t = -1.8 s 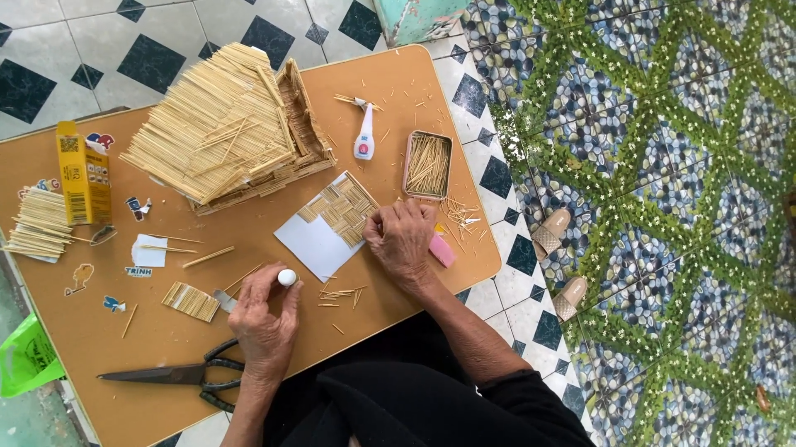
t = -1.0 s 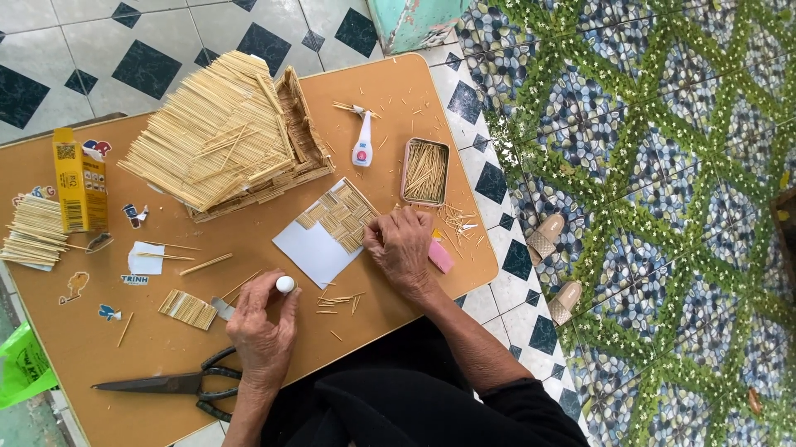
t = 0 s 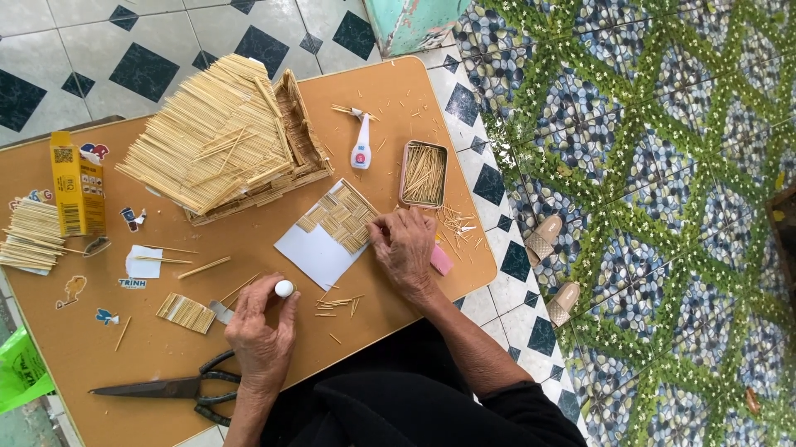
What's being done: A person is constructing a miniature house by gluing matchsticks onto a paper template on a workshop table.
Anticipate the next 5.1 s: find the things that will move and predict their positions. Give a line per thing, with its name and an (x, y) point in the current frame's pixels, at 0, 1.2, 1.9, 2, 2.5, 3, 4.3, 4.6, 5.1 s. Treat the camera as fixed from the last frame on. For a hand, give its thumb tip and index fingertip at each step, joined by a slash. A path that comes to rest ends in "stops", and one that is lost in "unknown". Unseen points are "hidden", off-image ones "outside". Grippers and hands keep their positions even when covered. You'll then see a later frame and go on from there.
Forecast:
short thin wooden stick: hidden hidden hidden hidden hidden hidden hidden (354, 274) (316, 273)
right hand: (367, 224)/(377, 225) (366, 227)/(369, 224) (370, 229)/(371, 225) (370, 226)/(371, 226) (366, 231)/(370, 226) (381, 228)/(381, 220) (341, 282)/(346, 287) (353, 269)/(354, 271) (315, 271)/(312, 263)

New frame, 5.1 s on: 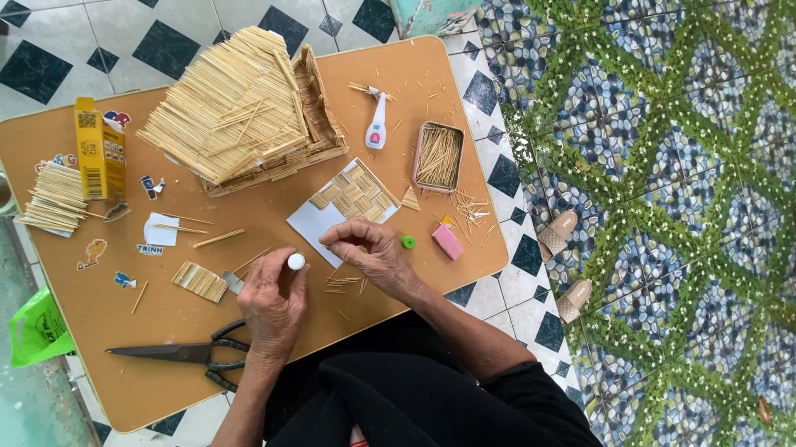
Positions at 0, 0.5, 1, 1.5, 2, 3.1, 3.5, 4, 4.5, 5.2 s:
short thin wooden stick: (327, 247) (313, 262) (314, 255) (315, 257) (314, 254) (314, 253) (314, 255) hidden hidden hidden
right hand: (326, 245)/(324, 237) (314, 258)/(320, 237) (315, 250)/(322, 243) (316, 254)/(325, 247) (319, 252)/(326, 247) (322, 251)/(329, 243) (320, 253)/(324, 249) (328, 218)/(333, 221) (318, 210)/(322, 217) (317, 210)/(319, 209)

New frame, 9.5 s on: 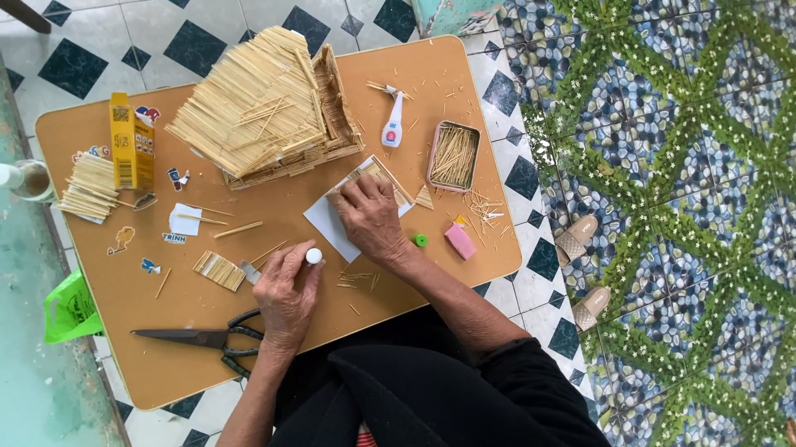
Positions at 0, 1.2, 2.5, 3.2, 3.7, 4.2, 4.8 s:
small glue bottle with round white top: (313, 256) (282, 204) stops
left hand: (325, 259)/(314, 241) (295, 210)/(281, 196) (328, 247)/(328, 234) (332, 247)/(333, 239) (332, 249)/(333, 239) (299, 241)/(300, 235) (338, 243)/(342, 236)
right hand: (336, 197)/(336, 202) (352, 201)/(340, 199) (348, 199)/(335, 201) (349, 197)/(337, 199) (392, 194)/(378, 182) (385, 219)/(374, 206) (395, 218)/(385, 203)

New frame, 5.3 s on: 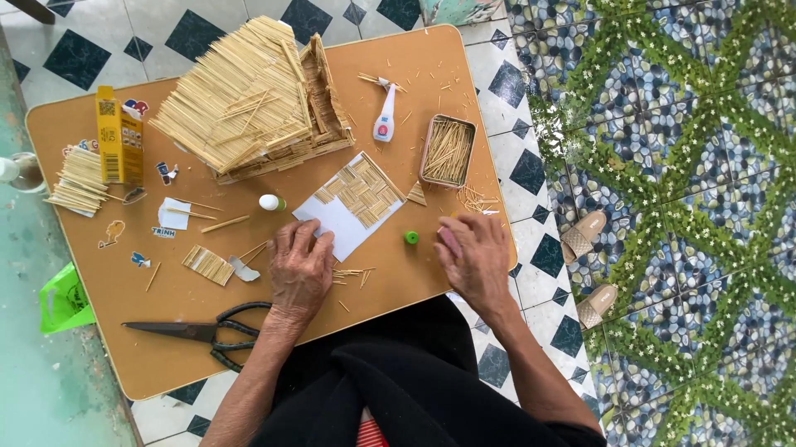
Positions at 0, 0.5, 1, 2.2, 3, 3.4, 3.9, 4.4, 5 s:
pink rectangular block: (449, 241) (447, 232) (420, 223) (360, 209) (352, 211) stops
left hand: (327, 243)/(329, 236) (322, 244)/(322, 240) (327, 242)/(327, 234) (353, 261)/(355, 246) (355, 265)/(352, 248) (353, 267)/(352, 252) (352, 268)/(350, 252) (351, 269)/(354, 249) (351, 269)/(355, 248)
right hand: (437, 243)/(440, 222) (440, 246)/(446, 219) (419, 230)/(413, 205) (360, 214)/(362, 195) (352, 216)/(349, 202) (350, 215)/(342, 201) (350, 217)/(341, 201) (352, 213)/(343, 197) (353, 215)/(342, 194)

